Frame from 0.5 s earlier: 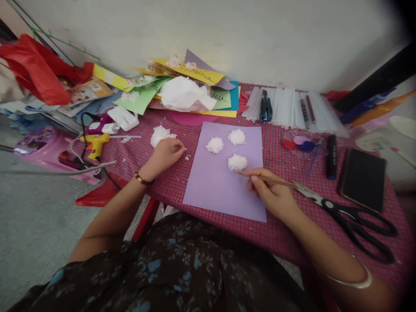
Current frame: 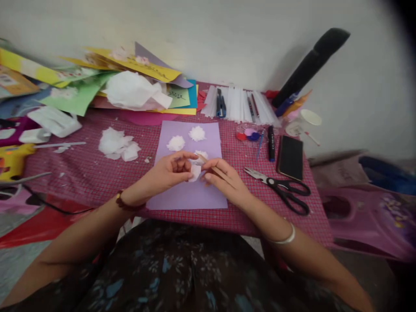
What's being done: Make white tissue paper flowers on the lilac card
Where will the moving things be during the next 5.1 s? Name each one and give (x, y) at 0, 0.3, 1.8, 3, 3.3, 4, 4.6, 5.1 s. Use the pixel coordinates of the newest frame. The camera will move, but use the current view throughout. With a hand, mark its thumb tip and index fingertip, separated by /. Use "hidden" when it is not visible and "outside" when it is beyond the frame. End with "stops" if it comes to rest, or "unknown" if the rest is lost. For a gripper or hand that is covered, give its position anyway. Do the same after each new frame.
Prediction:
thin wooden stick tool: (218, 174) (223, 178) (240, 163) (225, 170) (240, 159) (227, 157) (238, 156) (224, 163)
small white tissue square: (194, 172) (201, 173) hidden (210, 166) (177, 130) (188, 165) (202, 163) (201, 165)
small white tissue square: (194, 175) (200, 177) (209, 178) stops
left hand: (196, 175)/(198, 160) (205, 177)/(205, 162) (201, 174)/(202, 176) (214, 171)/(210, 164) (181, 131)/(174, 129) (191, 162)/(192, 163) (199, 163)/(200, 163) (199, 162)/(201, 162)
right hand: (206, 176)/(205, 170) (203, 178)/(207, 171) (226, 158)/(224, 158) (211, 168)/(214, 165) (224, 155)/(217, 155) (213, 158)/(209, 159) (221, 154)/(217, 160) (212, 163)/(207, 167)

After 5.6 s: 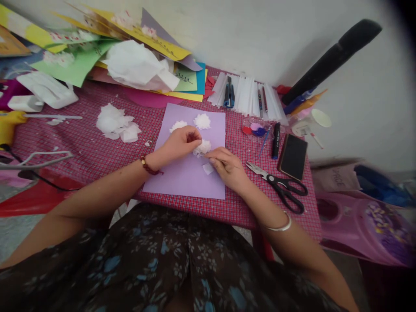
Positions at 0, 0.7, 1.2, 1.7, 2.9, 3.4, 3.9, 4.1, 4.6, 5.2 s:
thin wooden stick tool: (218, 159) (247, 147) (231, 164) (253, 144) (241, 148) (237, 150) (231, 154) (240, 150) (241, 149) (244, 149)
small white tissue square: (208, 169) (208, 169) (208, 162) (206, 140) (207, 154) (208, 153) (203, 151) hidden hidden hidden
left hand: (200, 143)/(198, 144) (207, 168)/(204, 173) (216, 159)/(212, 162) (209, 138)/(205, 142) (208, 147)/(202, 152) (210, 143)/(208, 143) (204, 140)/(205, 144) (202, 140)/(204, 142) (126, 133)/(136, 129) (131, 124)/(132, 125)
right hand: (211, 159)/(204, 160) (233, 144)/(223, 148) (213, 161)/(217, 161) (244, 137)/(230, 143) (227, 144)/(222, 151) (222, 147)/(218, 155) (219, 151)/(211, 152) (226, 146)/(220, 151) stops

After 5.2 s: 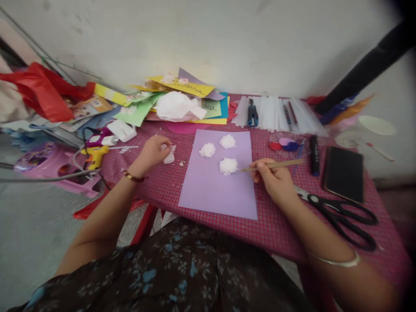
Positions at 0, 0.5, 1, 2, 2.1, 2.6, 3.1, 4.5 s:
thin wooden stick tool: (273, 166) (260, 167) (275, 163) (260, 171) (259, 173) (272, 165) (270, 164) (257, 174)
small white tissue square: (172, 148) (228, 163) (233, 169) (232, 167) (233, 167) hidden hidden hidden
small white tissue square: hidden hidden hidden hidden hidden hidden (168, 154) (209, 149)
left hand: (170, 147)/(171, 148) (226, 161)/(227, 160) (229, 167)/(228, 170) (231, 155)/(230, 158) (231, 155)/(230, 158) (196, 159)/(199, 159) (168, 157)/(171, 154) (201, 150)/(199, 154)
right hand: (256, 160)/(250, 168) (246, 165)/(242, 169) (259, 158)/(255, 163) (247, 169)/(241, 171) (247, 169)/(241, 171) (257, 161)/(253, 167) (256, 161)/(252, 167) (246, 172)/(242, 174)

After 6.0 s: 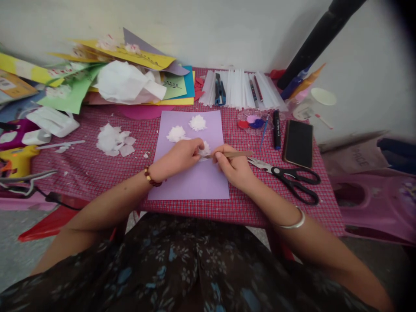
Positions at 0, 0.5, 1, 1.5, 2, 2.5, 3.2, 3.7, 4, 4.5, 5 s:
thin wooden stick tool: (229, 154) (219, 167) (238, 152) (231, 156) (225, 158) (229, 157) (224, 152) (227, 153) (224, 156) (211, 170) (241, 146)
small white tissue square: hidden hidden (186, 143) (187, 143) (179, 133) (183, 136) (201, 160) (202, 153) (201, 156) (200, 156) hidden
left hand: (196, 155)/(203, 151) (192, 140)/(196, 140) (175, 128)/(178, 129) (178, 146)/(184, 144) (176, 131)/(176, 135) (186, 141)/(185, 138) (197, 160)/(204, 157) (197, 157)/(199, 154) (195, 160)/(199, 153) (192, 153)/(194, 150) (196, 147)/(197, 141)
right hand: (217, 153)/(214, 160) (211, 163)/(205, 165) (223, 150)/(219, 155) (218, 154)/(215, 161) (213, 158)/(209, 162) (215, 157)/(211, 161) (212, 151)/(208, 154) (214, 153)/(211, 156) (212, 156)/(209, 159) (208, 171)/(202, 171) (228, 143)/(225, 147)

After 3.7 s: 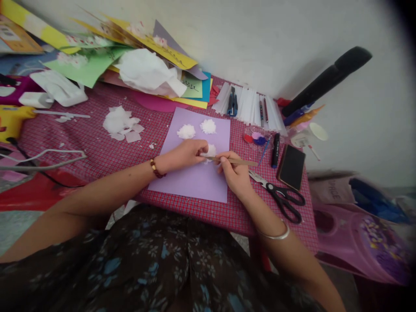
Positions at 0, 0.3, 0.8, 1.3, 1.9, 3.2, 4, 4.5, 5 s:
thin wooden stick tool: (233, 160) (229, 162) (213, 173) (247, 157) (243, 157) (238, 151) (233, 151) (237, 150) (237, 151)
left hand: (202, 158)/(204, 156) (200, 160)/(204, 155) (198, 153)/(201, 151) (204, 149)/(206, 143) (190, 124)/(191, 128) (199, 152)/(205, 149) (201, 154)/(208, 154) stops
right hand: (221, 157)/(217, 160) (218, 161)/(213, 163) (210, 173)/(204, 172) (236, 151)/(231, 154) (235, 153)/(228, 148) (231, 154)/(220, 154) (231, 152)/(220, 150) (233, 149)/(224, 149) (229, 152)/(220, 149)

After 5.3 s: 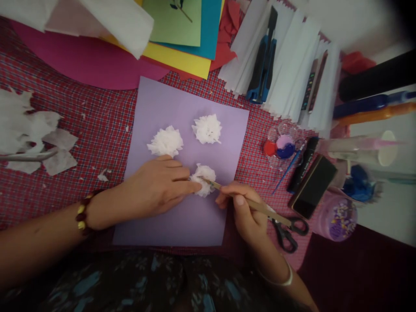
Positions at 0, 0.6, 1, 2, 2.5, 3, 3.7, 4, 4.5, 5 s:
thin wooden stick tool: (246, 200) (248, 203) (249, 203) (266, 205) (269, 203) (261, 201) (252, 206) (241, 208) (239, 210) (244, 223)
small white tissue square: (60, 162) (60, 162) (60, 162) (60, 162) (60, 162) (123, 163) (207, 180) (206, 189) (199, 188) (208, 191)
left hand: (189, 187)/(199, 189) (190, 187)/(199, 188) (189, 187)/(196, 188) (171, 254)/(153, 268) (55, 175)/(70, 171) (106, 169)/(112, 175) (198, 188)/(195, 187) (196, 182)/(204, 177) (197, 197)/(214, 171) (205, 182)/(205, 183)
right hand: (234, 197)/(222, 191) (235, 198)/(222, 195) (238, 196)/(224, 193) (254, 193)/(242, 192) (254, 190)/(242, 187) (248, 194)/(240, 185) (235, 203)/(222, 194) (223, 201)/(210, 196) (219, 203)/(208, 197) (228, 218)/(214, 211)

